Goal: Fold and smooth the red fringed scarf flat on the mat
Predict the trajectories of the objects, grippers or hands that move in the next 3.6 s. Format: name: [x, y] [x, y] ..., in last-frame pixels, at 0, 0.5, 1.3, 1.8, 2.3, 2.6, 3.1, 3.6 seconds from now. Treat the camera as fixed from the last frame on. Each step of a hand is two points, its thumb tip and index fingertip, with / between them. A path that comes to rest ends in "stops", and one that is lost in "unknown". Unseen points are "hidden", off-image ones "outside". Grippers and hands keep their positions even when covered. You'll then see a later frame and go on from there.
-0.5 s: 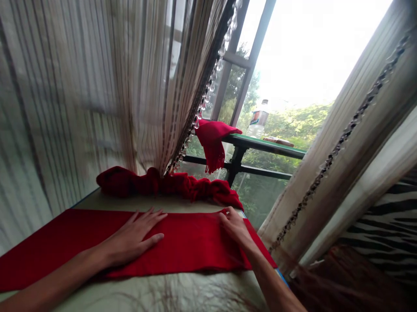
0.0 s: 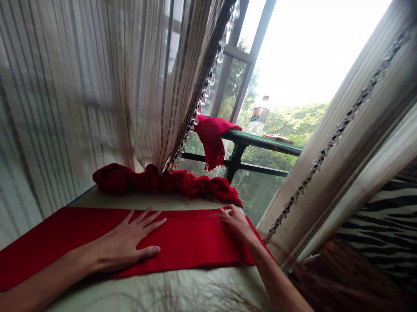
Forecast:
flat red scarf: [143, 243] [136, 242] [149, 241] [157, 239] [160, 239] [157, 235] [151, 235] [159, 232]
right hand: [220, 210]/[222, 210] [225, 221]/[226, 225] [212, 205]/[210, 202] [211, 209]/[209, 208] [212, 208]/[208, 207] [213, 207]/[210, 201] [212, 210]/[209, 205] [211, 227]/[209, 213]

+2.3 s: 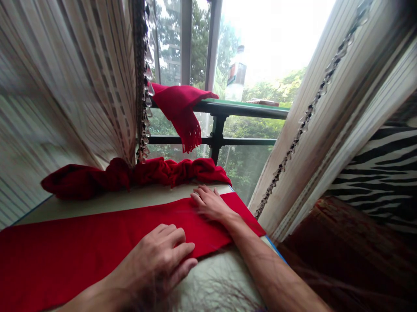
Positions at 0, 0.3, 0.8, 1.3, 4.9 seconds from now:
flat red scarf: [127, 243] [127, 237] [122, 238] [128, 234] [109, 254]
left hand: [190, 251]/[193, 249] [200, 225]/[198, 205] [193, 220]/[194, 200] [199, 240]/[197, 208] outside
right hand: [192, 194]/[190, 193] [193, 192]/[191, 187] [193, 196]/[192, 191] [191, 214]/[190, 200] unknown

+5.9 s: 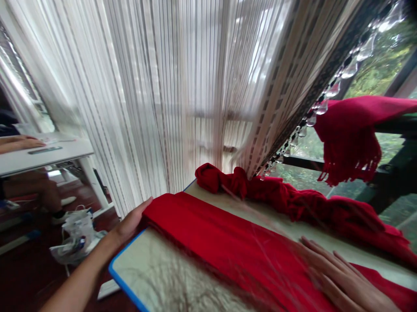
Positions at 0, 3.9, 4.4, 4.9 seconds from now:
flat red scarf: [235, 244] hidden [240, 259] [254, 259]

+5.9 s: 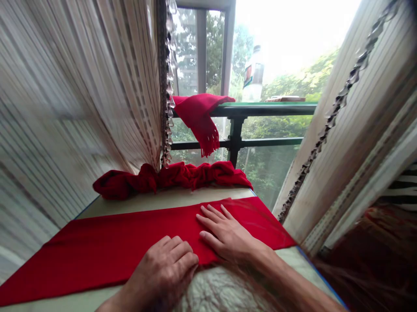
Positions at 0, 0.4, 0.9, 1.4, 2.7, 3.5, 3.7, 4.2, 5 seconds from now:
flat red scarf: [147, 241] [145, 242] [158, 244] [152, 246] [152, 239] [150, 240] [146, 241] [160, 242] [161, 244]
left hand: [192, 258]/[195, 267] [189, 260]/[193, 263] [181, 248]/[183, 218] [151, 284]/[163, 250] [180, 243]/[181, 210] [201, 246]/[197, 213] [199, 249]/[196, 213] [93, 240]/[96, 221] [93, 233]/[97, 220]
right hand: [199, 235]/[196, 217] [199, 236]/[196, 217] [197, 250]/[196, 218] [198, 262]/[195, 221] [198, 214]/[197, 202] [195, 213]/[196, 198] [188, 219]/[190, 205] [187, 224]/[191, 208] [188, 225]/[191, 209]

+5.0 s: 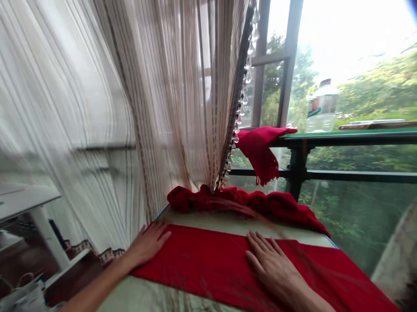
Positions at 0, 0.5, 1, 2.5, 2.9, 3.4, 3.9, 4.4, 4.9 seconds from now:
flat red scarf: [218, 264] [212, 260] [216, 262] [216, 263] [219, 264] [218, 266] [209, 260] [220, 259] [212, 246]
left hand: [170, 233]/[170, 223] [257, 281]/[247, 248] [167, 236]/[168, 226] unknown
right hand: [246, 253]/[246, 236] [248, 252]/[247, 235] [248, 251]/[247, 235] [248, 252]/[248, 235] [248, 253]/[248, 235] [247, 254]/[248, 236] [250, 254]/[246, 237] [248, 250]/[245, 232] [273, 249]/[268, 231]

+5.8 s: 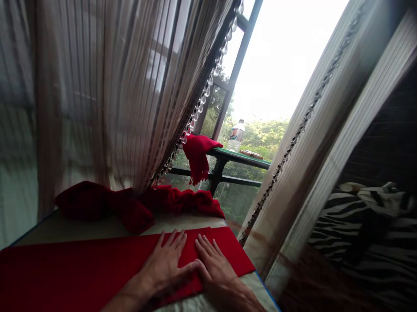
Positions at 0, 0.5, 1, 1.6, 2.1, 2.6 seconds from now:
flat red scarf: [121, 270] [126, 271] [129, 268] [141, 268] [145, 268] [145, 268]
bunched red scarf: [143, 203] [143, 203] [143, 203] [143, 203] [143, 203] [183, 206]
left hand: [200, 264]/[188, 236] [204, 296]/[198, 248] [189, 266]/[186, 238] [148, 264]/[143, 239] [114, 256]/[117, 233] [140, 231]/[135, 238]
right hand: [198, 260]/[196, 238] [201, 249]/[201, 233] [178, 236]/[176, 223] [179, 243]/[177, 231] [181, 240]/[178, 229] [183, 240]/[180, 228]

